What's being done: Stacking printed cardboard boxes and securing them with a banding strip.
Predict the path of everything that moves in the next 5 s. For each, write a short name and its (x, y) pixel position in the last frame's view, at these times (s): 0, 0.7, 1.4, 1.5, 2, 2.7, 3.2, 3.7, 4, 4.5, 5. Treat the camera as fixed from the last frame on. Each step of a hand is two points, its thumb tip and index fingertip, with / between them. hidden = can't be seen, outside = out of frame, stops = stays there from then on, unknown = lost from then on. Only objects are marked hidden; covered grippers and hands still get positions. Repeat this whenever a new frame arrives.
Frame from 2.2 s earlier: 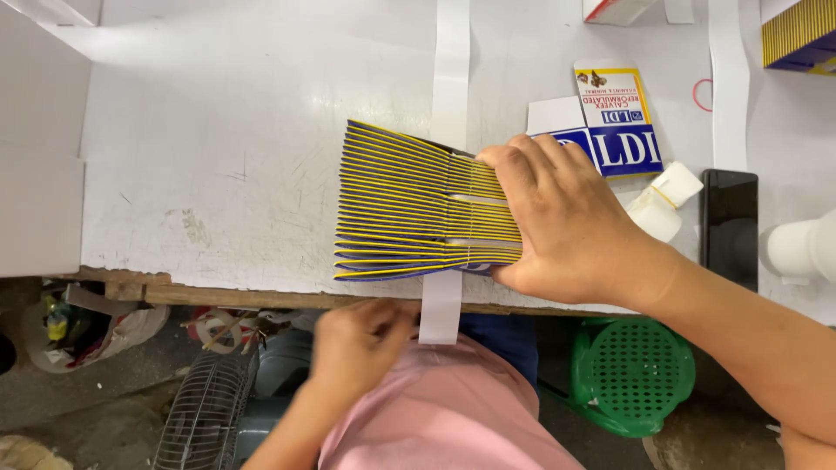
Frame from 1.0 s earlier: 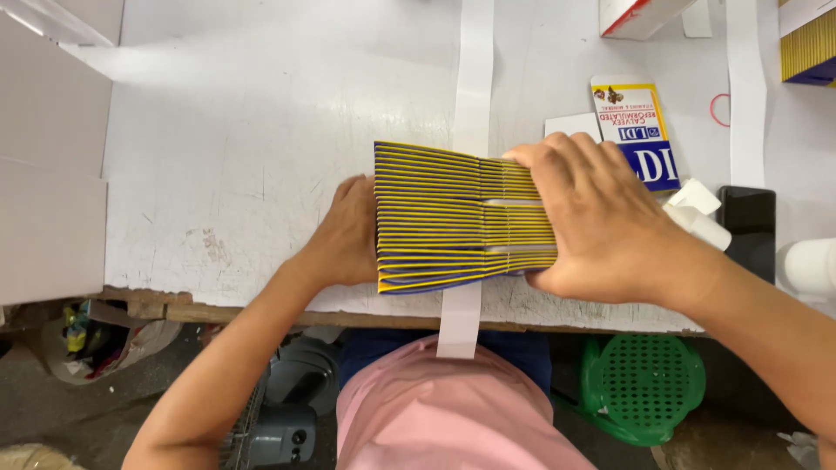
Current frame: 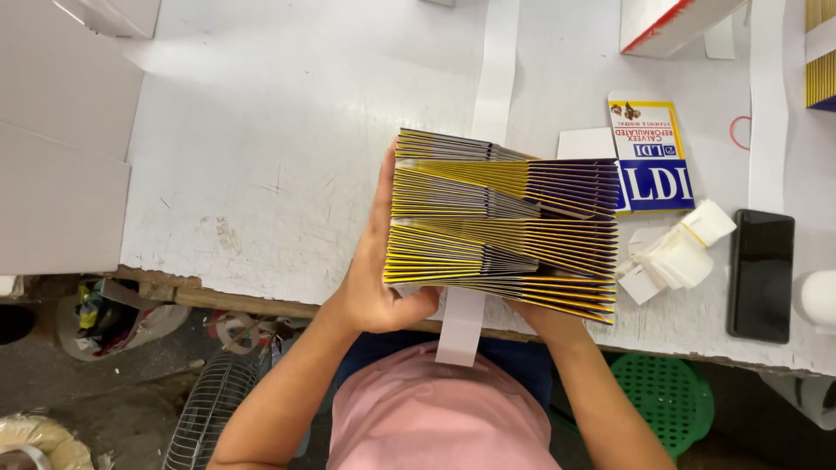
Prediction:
stack of flat blue and yellow LDI cartons: (503, 225) (497, 231) (491, 233) (490, 240) (495, 229) (496, 145) (492, 126) stops
white paper banding strip: (491, 124) (491, 124) (491, 124) (491, 124) (491, 124) (491, 124) (491, 124) (491, 124) (491, 124) (491, 124) (513, 222)
left hand: (421, 282)/(387, 154) (393, 252)/(427, 144) (421, 256)/(418, 180) (427, 248)/(437, 194) (429, 248)/(432, 187) (429, 228)/(412, 162) (445, 196)/(404, 60) (435, 200)/(497, 67) (433, 200)/(496, 68) (457, 198)/(496, 64) (453, 196)/(497, 68)
right hand: (492, 281)/(516, 232) (512, 284)/(512, 245) (580, 282)/(576, 180) (573, 277)/(565, 185) (542, 285)/(577, 143) (547, 108)/(532, 102) (528, 94)/(528, 105) (529, 102)/(533, 85) (482, 197)/(503, 127) (481, 291)/(481, 243) (516, 225)/(513, 195)

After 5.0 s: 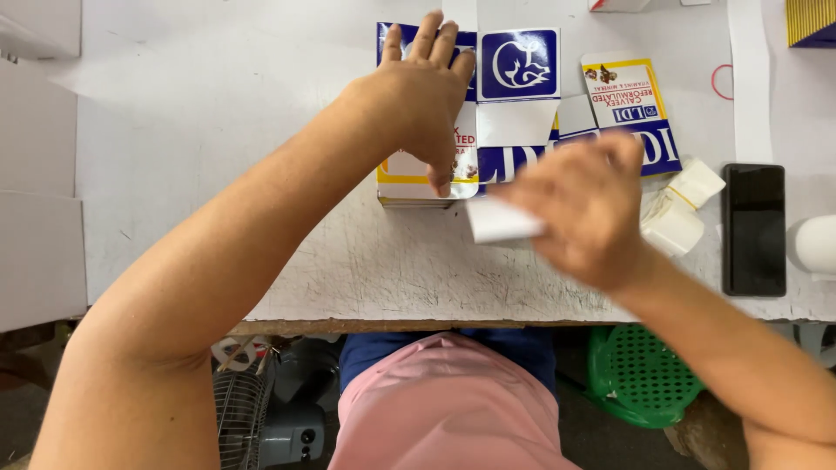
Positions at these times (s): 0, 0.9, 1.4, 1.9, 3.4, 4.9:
white paper banding strip: (496, 218) (480, 150) (478, 130) (482, 124) (490, 135) (501, 122)
left hand: (431, 194)/(463, 50) (486, 194)/(464, 60) (486, 196)/(460, 46) (487, 200)/(448, 30) (489, 239)/(497, 184) (495, 205)/(488, 193)
right hand: (500, 222)/(493, 191) (467, 134)/(489, 116) (470, 14)/outside (486, 13)/(508, 3) (448, 48)/(485, 12) (668, 260)/(673, 232)

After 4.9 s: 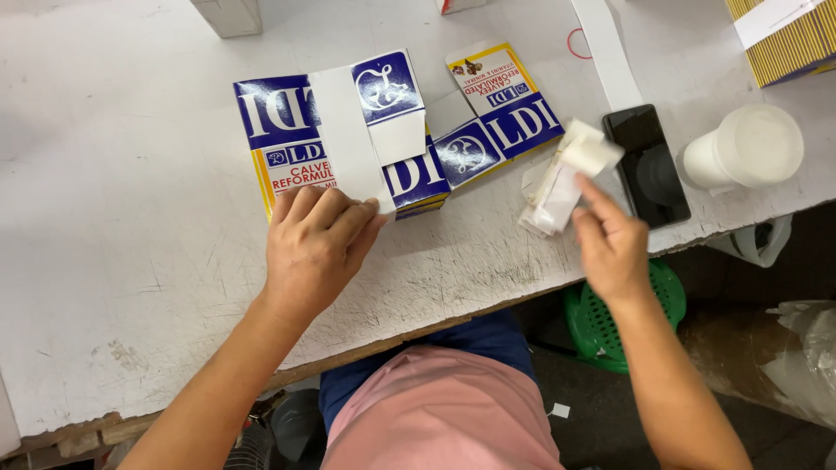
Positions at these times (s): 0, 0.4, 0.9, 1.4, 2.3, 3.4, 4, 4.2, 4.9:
rubber-banded bundle of white tape strips: (568, 176) (571, 162) (576, 148) (573, 147) (580, 139) (575, 142) (556, 169) stops
single piece of white tape: hidden hidden hidden hidden hidden hidden hidden (579, 269) (464, 337)
right hand: (575, 214)/(572, 187) (547, 221)/(569, 150) (604, 147)/(652, 106) (561, 182)/(575, 162) (567, 159)/(573, 144) (570, 184)/(578, 158) (736, 124)/(730, 123) (613, 221)/(634, 143) (432, 281)/(431, 294)

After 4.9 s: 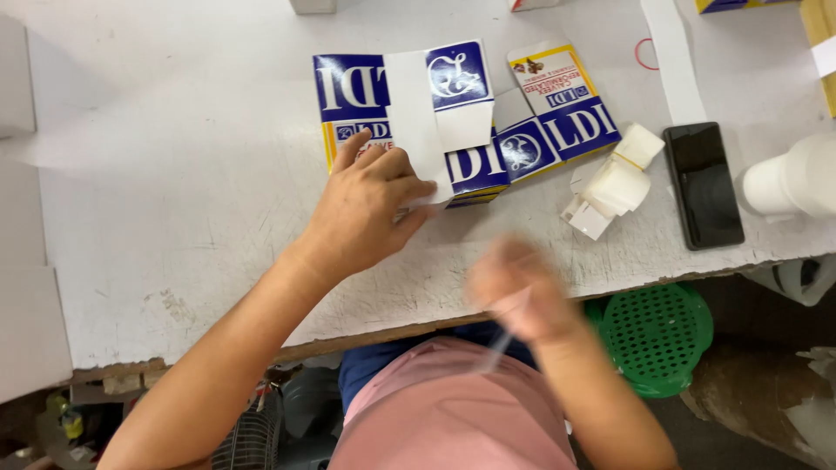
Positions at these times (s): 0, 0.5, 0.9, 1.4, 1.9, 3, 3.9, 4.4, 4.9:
stack of flat blue and yellow LDI cartons: (409, 125) (409, 125) (409, 125) (409, 125) (409, 125) (409, 125) (423, 248) (417, 275) (406, 258)
white paper banding strip: (415, 124) (415, 121) (417, 115) (415, 114) (417, 114) (412, 107) (438, 241) (425, 271) (415, 253)
single piece of white tape: (507, 329) (522, 240) (447, 213) (435, 199) (434, 196) (424, 178) hidden hidden hidden
left hand: (430, 205)/(423, 196) (416, 202)/(431, 183) (418, 200)/(416, 154) (412, 197)/(429, 179) (412, 202)/(427, 181) (413, 199)/(415, 171) (388, 309)/(276, 207) (368, 323)/(300, 217) (347, 295)/(337, 244)
right hand: (480, 270)/(477, 283) (515, 240)/(506, 232) (459, 232)/(455, 241) (447, 219)/(447, 227) (441, 213)/(441, 220) (442, 201)/(440, 174) (485, 307)/(528, 181) (472, 296)/(499, 199) (459, 290)/(462, 219)

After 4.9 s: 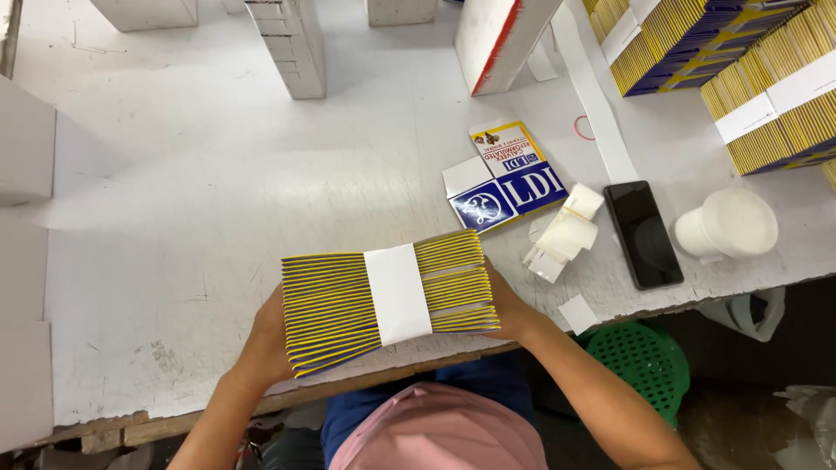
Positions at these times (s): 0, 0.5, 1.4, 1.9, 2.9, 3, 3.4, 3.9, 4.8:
stack of flat blue and yellow LDI cartons: (389, 299) (515, 209) outside outside hidden hidden hidden hidden hidden
white paper banding strip: (397, 294) (531, 226) outside hidden hidden hidden hidden hidden hidden
rubber-banded bundle of white tape strips: (564, 232) (564, 232) (564, 232) (564, 232) (550, 188) (551, 187) (577, 193) (565, 191) (571, 174)
single flat LDI carton: (503, 178) (503, 178) (503, 178) (503, 178) (506, 109) (524, 94) (615, 66) (574, 67) (574, 67)
small white paper scrap: (577, 313) (577, 313) (577, 313) (577, 313) (577, 313) (577, 313) (577, 313) (571, 301) (650, 149)
left hand: (335, 334)/(325, 287) (411, 267)/(383, 192) (408, 161)/(400, 148) (413, 162)/(406, 149) (506, 153)/(507, 130) (527, 132)/(522, 116) (551, 180)/(547, 156) (547, 241)/(547, 196) (357, 180)/(309, 124)
right hand: (438, 327)/(438, 262) (561, 327)/(538, 259) outside outside (530, 218)/(554, 187) (536, 197)/(565, 164) (646, 73)/(667, 53) (561, 307)/(572, 265) (510, 241)/(514, 220)

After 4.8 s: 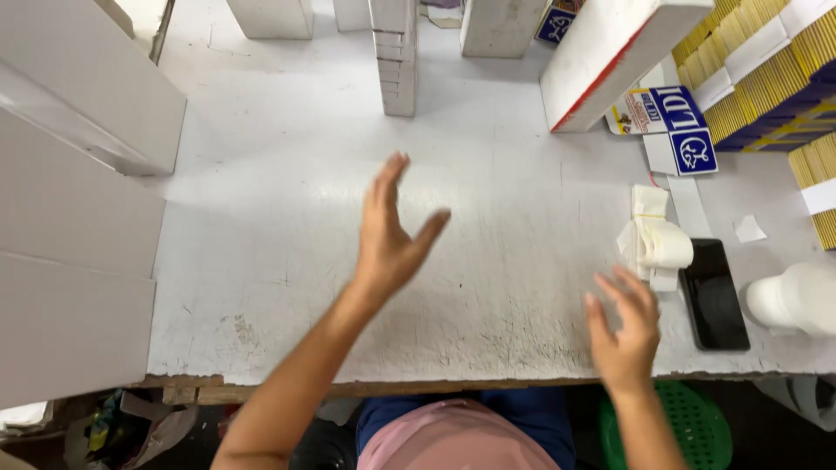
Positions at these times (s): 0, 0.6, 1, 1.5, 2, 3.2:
tall white block with black marks: (395, 50) (374, 30) (227, 43) (229, 43) (231, 44) hidden
left hand: (453, 218)/(420, 161) (386, 14)/outside (220, 15)/outside unknown
right hand: (589, 297)/(597, 277) (583, 313)/(592, 302) (580, 315)/(587, 304) (577, 318)/(582, 308) (579, 305)/(587, 295) outside

